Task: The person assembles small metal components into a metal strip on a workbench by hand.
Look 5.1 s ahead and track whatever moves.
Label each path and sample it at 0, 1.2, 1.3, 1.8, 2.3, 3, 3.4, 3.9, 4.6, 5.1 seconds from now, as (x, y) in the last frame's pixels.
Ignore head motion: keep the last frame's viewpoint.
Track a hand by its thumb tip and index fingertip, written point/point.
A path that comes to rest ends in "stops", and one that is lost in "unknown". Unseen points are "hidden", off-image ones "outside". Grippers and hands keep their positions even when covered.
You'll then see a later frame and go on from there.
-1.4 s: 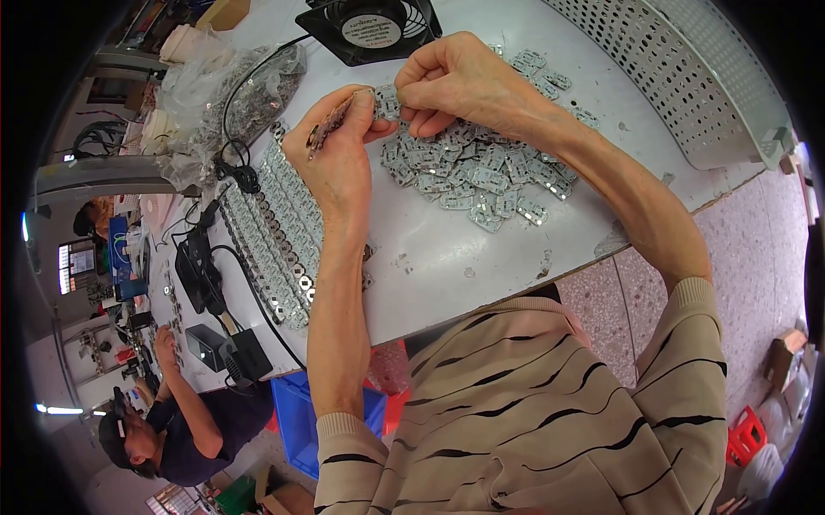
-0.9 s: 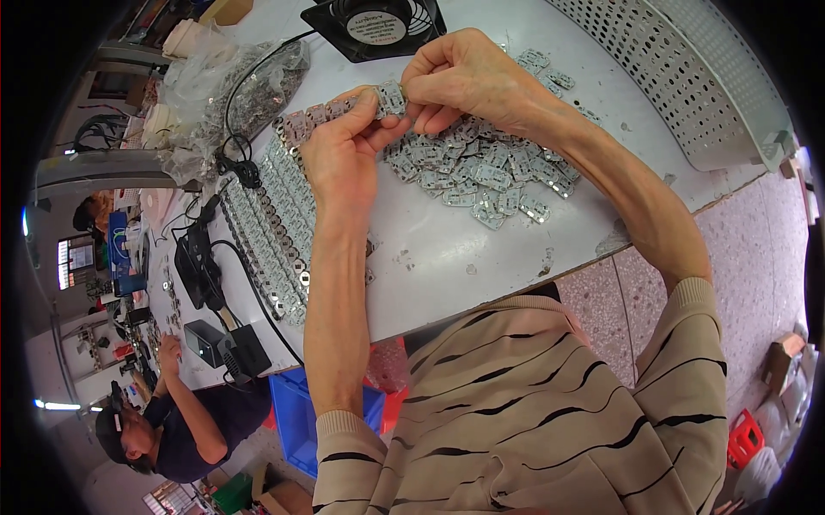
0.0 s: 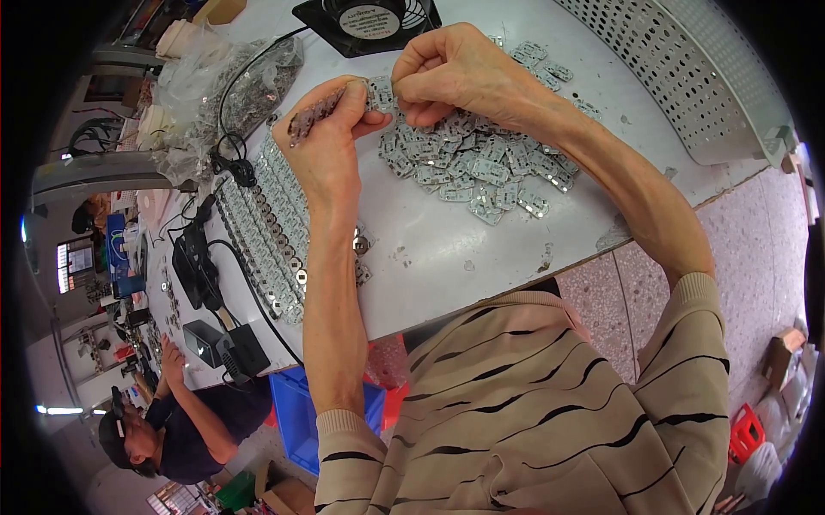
long stamped metal strip: (316, 113) (328, 115) (327, 116) (303, 115) (315, 115) (317, 115) (311, 117) (304, 124) (293, 115) (296, 115)
left hand: (359, 87)/(363, 80) (359, 86)/(360, 77) (360, 85)/(360, 76) (354, 83)/(364, 80) (355, 84)/(359, 75) (358, 80)/(357, 73) (354, 80)/(356, 73) (342, 80)/(343, 69) (343, 74)/(349, 63) (348, 70)/(351, 58)
right hand: (403, 92)/(401, 94) (400, 98)/(387, 85) (401, 98)/(389, 83) (399, 95)/(386, 79) (401, 97)/(388, 78) (402, 94)/(390, 76) (402, 93)/(391, 76) (392, 89)/(376, 73) (395, 91)/(380, 73) (402, 85)/(386, 65)

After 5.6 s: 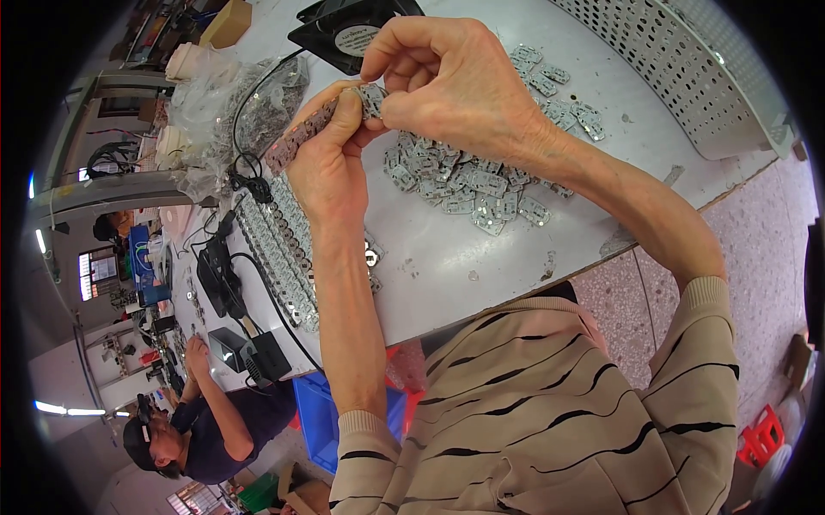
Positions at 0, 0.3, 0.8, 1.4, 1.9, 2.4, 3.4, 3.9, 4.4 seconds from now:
long stamped metal strip: (299, 135) (297, 136) (279, 146) (308, 137) (301, 141) (296, 144) (311, 149) (314, 155) (308, 149)
small metal plate with round snap: (371, 99) (369, 102) (330, 120) (344, 124) (353, 126) (354, 125) (371, 109) (369, 112) (372, 104)
left hand: (345, 93)/(355, 79) (335, 94)/(343, 82) (304, 114)/(327, 95) (351, 123)/(352, 89) (332, 119)/(349, 94) (330, 107)/(343, 88) (348, 101)/(348, 87) stops
right hand: (392, 105)/(379, 86) (394, 105)/(376, 87) (375, 111)/(353, 90) (376, 123)/(344, 92) (380, 126)/(343, 91) (381, 119)/(345, 97) (397, 108)/(377, 89) (394, 108)/(379, 90) (398, 103)/(377, 82)

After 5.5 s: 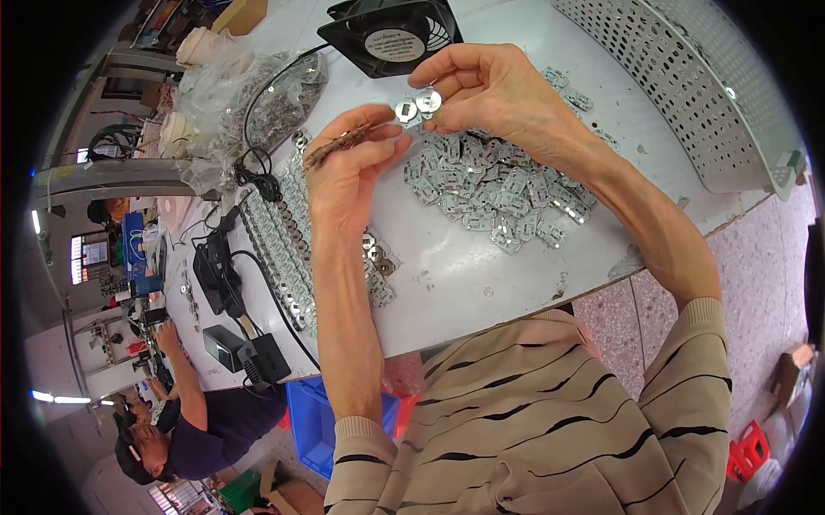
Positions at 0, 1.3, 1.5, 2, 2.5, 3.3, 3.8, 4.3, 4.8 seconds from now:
long stamped metal strip: (339, 143) (372, 146) (377, 143) (376, 145) (371, 149) (340, 151) (344, 147) (350, 141) (339, 141)
small metal plate with round snap: (420, 106) (423, 115) (427, 123) (419, 119) (424, 132) (403, 114) (407, 122) (419, 119) (411, 112)
left hand: (389, 140)/(386, 112) (430, 138)/(418, 115) (435, 146)/(423, 124) (423, 138)/(412, 122) (420, 138)/(415, 127) (402, 132)/(389, 106) (407, 132)/(400, 117) (409, 127)/(404, 129) (395, 122)/(395, 129)
right hand: (440, 122)/(417, 87) (449, 126)/(423, 101) (450, 134)/(427, 113) (447, 124)/(421, 106) (450, 132)/(416, 115) (427, 107)/(414, 97) (435, 112)/(409, 100) (449, 112)/(427, 95) (449, 100)/(422, 84)

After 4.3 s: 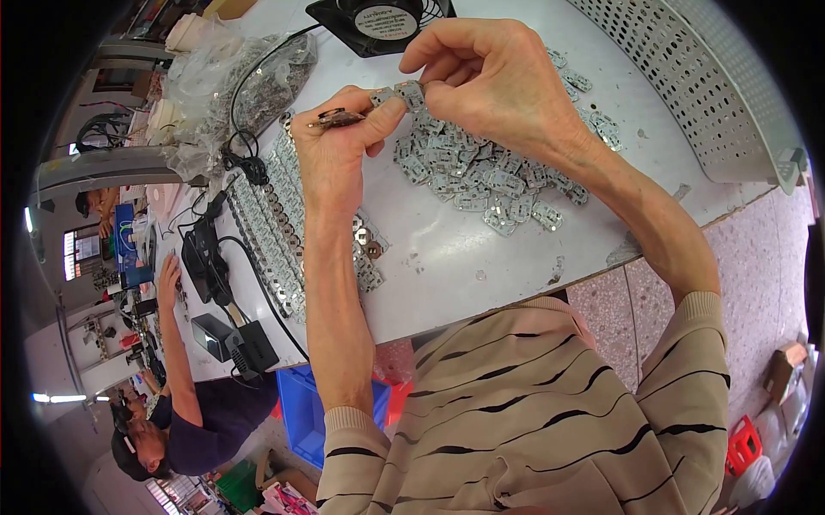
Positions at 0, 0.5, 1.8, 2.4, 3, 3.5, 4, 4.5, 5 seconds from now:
long stamped metal strip: (336, 118) (325, 119) (328, 118) (333, 118) (373, 121) (389, 102) (382, 91) (378, 91) (372, 94)
small metal plate with round snap: (409, 95) (400, 88) (409, 86) (420, 75) (421, 78) (417, 81) stops
left hand: (398, 104)/(393, 106) (384, 99)/(384, 106) (392, 90)/(391, 83) (394, 85)/(390, 71) (410, 92)/(405, 63) (399, 90)/(402, 72) (393, 82)/(396, 66) (391, 81)/(392, 64) (400, 85)/(399, 68)
right hand: (440, 87)/(418, 70) (440, 75)/(413, 59) (421, 72)/(418, 70) (425, 61)/(421, 64) (429, 66)/(427, 70) stops

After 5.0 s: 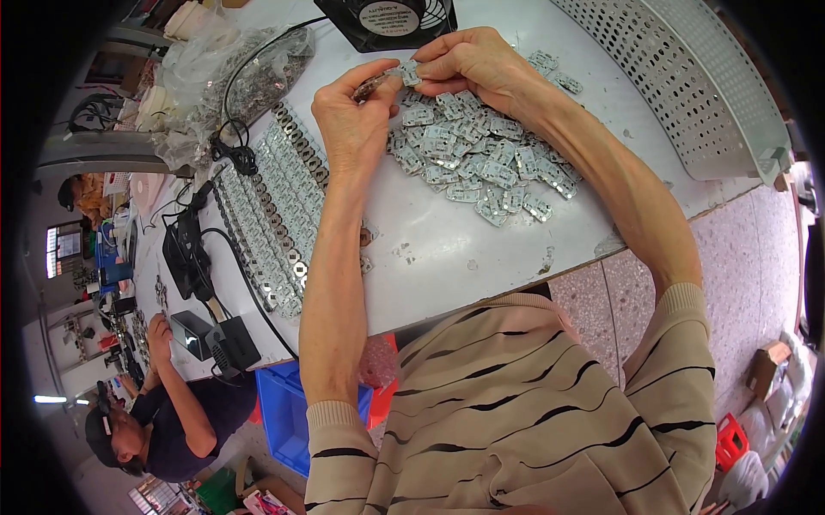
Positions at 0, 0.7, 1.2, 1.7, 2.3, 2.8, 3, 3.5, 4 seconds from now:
long stamped metal strip: (369, 88) (365, 87) (357, 86) (355, 89) (394, 104) (333, 97) (341, 96) (358, 99) (343, 91)
small metal plate with round snap: (409, 73) (409, 69) (410, 72) (411, 74) (421, 65) (394, 85) (406, 84) (413, 100) (415, 88)
left hand: (397, 80)/(398, 64) (398, 79)/(396, 68) (392, 72)/(392, 65) (391, 72)/(391, 65) (411, 88)/(410, 80) (390, 78)/(391, 70) (400, 81)/(399, 70) (410, 90)/(408, 85) (403, 83)/(404, 75)
right hand: (423, 68)/(417, 61) (423, 65)/(420, 57) (425, 68)/(419, 62) (426, 71)/(419, 62) (434, 58)/(429, 51) (439, 75)/(440, 79) (426, 75)/(428, 78) (424, 93)/(426, 90) (425, 78)/(423, 78)

